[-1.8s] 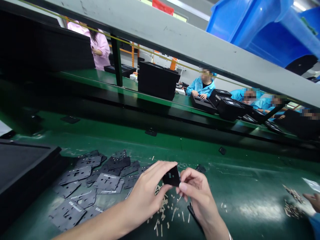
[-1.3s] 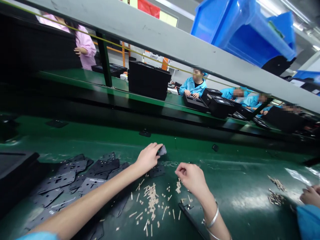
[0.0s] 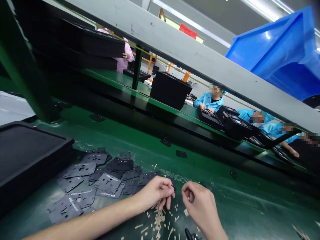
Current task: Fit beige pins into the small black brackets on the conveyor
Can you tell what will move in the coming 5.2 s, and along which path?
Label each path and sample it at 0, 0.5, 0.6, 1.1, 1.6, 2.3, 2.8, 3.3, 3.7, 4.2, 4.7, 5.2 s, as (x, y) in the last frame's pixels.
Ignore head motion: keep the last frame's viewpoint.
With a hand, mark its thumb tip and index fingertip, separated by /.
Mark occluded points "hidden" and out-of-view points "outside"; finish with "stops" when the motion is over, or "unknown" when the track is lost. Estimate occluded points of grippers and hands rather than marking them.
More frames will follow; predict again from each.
small beige pin: hidden (176, 184) (176, 186) (176, 184) (175, 185) (174, 186) (174, 187) (177, 187) (176, 189) (176, 193) (187, 188) (175, 187)
left hand: (179, 189)/(174, 198) (178, 184)/(177, 193) (179, 185)/(176, 193) (178, 183)/(180, 190) (174, 185)/(176, 196) (172, 187)/(174, 198) (172, 187)/(173, 199) (177, 187)/(177, 195) (179, 187)/(178, 198) (174, 194)/(175, 202) (167, 190)/(168, 199) (177, 188)/(177, 196)
right hand: (188, 192)/(184, 196) (179, 189)/(177, 189) (179, 190)/(176, 191) (180, 193)/(174, 187) (177, 193)/(174, 189) (177, 195)/(173, 192) (178, 195)/(173, 193) (182, 189)/(177, 187) (180, 195)/(176, 194) (179, 195)/(177, 199) (188, 193)/(186, 195) (179, 196)/(174, 191)

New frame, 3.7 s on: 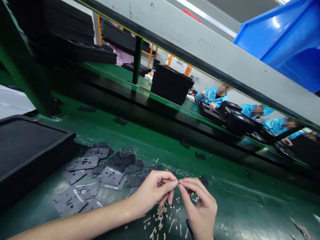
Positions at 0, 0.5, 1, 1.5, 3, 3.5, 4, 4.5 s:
small black bracket: (185, 144) (185, 144) (185, 144) (185, 144) (197, 151) (151, 212) (141, 213) (140, 214)
small beige pin: (178, 182) (179, 186) (189, 182) (177, 180) (201, 209) (167, 191) (159, 195) (159, 195)
left hand: (181, 181)/(180, 191) (176, 187)/(177, 195) (170, 183)/(170, 192) (179, 182)/(180, 190) (195, 151)/(192, 153) (159, 199)/(156, 194) (153, 207)/(148, 213) (153, 210)/(147, 217)
right hand: (182, 188)/(179, 187) (181, 188)/(180, 192) (190, 187)/(188, 188) (181, 190)/(176, 184) (206, 212)/(203, 216) (168, 192)/(167, 197) (160, 196)/(160, 202) (159, 197)/(159, 202)

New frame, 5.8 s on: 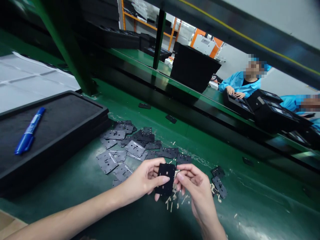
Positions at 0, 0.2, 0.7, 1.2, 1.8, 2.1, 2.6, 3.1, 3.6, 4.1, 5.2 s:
small black bracket: (166, 179) (167, 184) (171, 172) (168, 172) (187, 149) hidden hidden hidden hidden hidden hidden
small black bracket: (145, 105) (145, 105) (145, 105) (145, 105) (145, 105) (145, 105) (175, 103) (169, 112) (167, 148) hidden hidden
left hand: (174, 179)/(168, 178) (175, 184)/(170, 182) (173, 185)/(172, 164) (167, 180)/(175, 163) (184, 154)/(191, 144) (196, 128)/(199, 121) (173, 115)/(172, 111) (165, 116)/(164, 114) (157, 149)/(164, 142) (185, 169)/(187, 171) (184, 177)/(181, 182)
right hand: (177, 173)/(176, 169) (176, 174)/(179, 177) (177, 176)/(179, 178) (176, 181)/(179, 181) (193, 172)/(192, 174) (197, 181)/(194, 185) (192, 184)/(190, 189) (198, 184)/(194, 190) (198, 187)/(193, 189) (190, 182)/(188, 184) (185, 178)/(186, 180)

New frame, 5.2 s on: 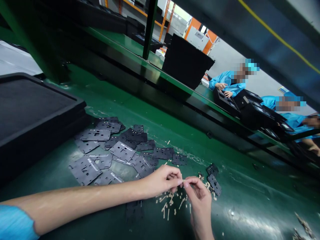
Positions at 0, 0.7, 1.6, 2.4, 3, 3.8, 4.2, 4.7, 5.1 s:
small black bracket: hidden hidden hidden (124, 86) (124, 86) (124, 86) (124, 86) (140, 88) (148, 89)
small beige pin: (183, 181) (183, 181) (184, 182) (183, 182) (190, 182) (184, 184) (188, 178) stops
left hand: (184, 181)/(181, 187) (180, 182)/(177, 191) (182, 187)/(181, 191) (179, 185)/(179, 192) (181, 190)/(185, 193) (182, 188)/(182, 196) (145, 109)/(149, 108) (137, 96)/(137, 92) (144, 96)/(141, 96)
right hand: (184, 182)/(184, 183) (186, 185)/(183, 183) (185, 186)/(185, 186) (184, 190)/(183, 189) (192, 188)/(192, 186) (185, 188)/(185, 190) (189, 181)/(189, 184) (191, 172)/(188, 178) (190, 173)/(187, 179)

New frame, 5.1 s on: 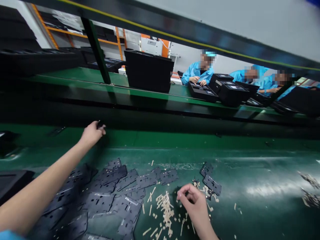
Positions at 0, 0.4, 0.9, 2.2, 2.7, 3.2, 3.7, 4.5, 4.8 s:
small black bracket: (100, 124) (157, 229) outside (173, 238) (174, 232) outside (174, 227) (179, 221) (180, 196)
small beige pin: (178, 194) (181, 200) (183, 207) (180, 206) (180, 198) hidden hidden hidden hidden
left hand: (109, 126)/(107, 126) (168, 182)/(163, 184) (180, 224)/(169, 221) (175, 222)/(174, 227) (176, 214)/(171, 214) (183, 225)/(175, 218) (175, 220)/(176, 192) (170, 212)/(180, 192) (173, 192)/(175, 171)
right hand: (178, 190)/(179, 196) (182, 201)/(182, 207) (183, 209)/(183, 213) (180, 209)/(181, 215) (182, 200)/(181, 198) (181, 210)/(185, 212) (179, 215)/(181, 216) (177, 211)/(180, 215) (180, 201)/(181, 202)

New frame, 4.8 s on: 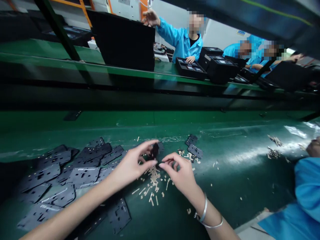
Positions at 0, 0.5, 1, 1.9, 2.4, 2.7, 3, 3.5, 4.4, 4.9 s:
small black bracket: (154, 151) (142, 115) stops
small beige pin: hidden hidden (175, 162) (165, 162) (156, 162) stops
left hand: (156, 157)/(158, 140) (151, 133)/(153, 126) (160, 165)/(165, 161) (161, 163)/(163, 168) (157, 164)/(157, 173) (157, 166)/(157, 175) (156, 161)/(158, 170) (157, 167)/(156, 175) (155, 165)/(158, 173) (158, 165)/(161, 171)
right hand: (163, 163)/(165, 165) (190, 163)/(188, 163) (179, 162)/(178, 164) (164, 160)/(167, 162) (162, 165)/(157, 165) (162, 167)/(157, 167) (163, 163)/(158, 164) (162, 164)/(160, 166) (162, 165)/(160, 167) (163, 169)/(155, 167)

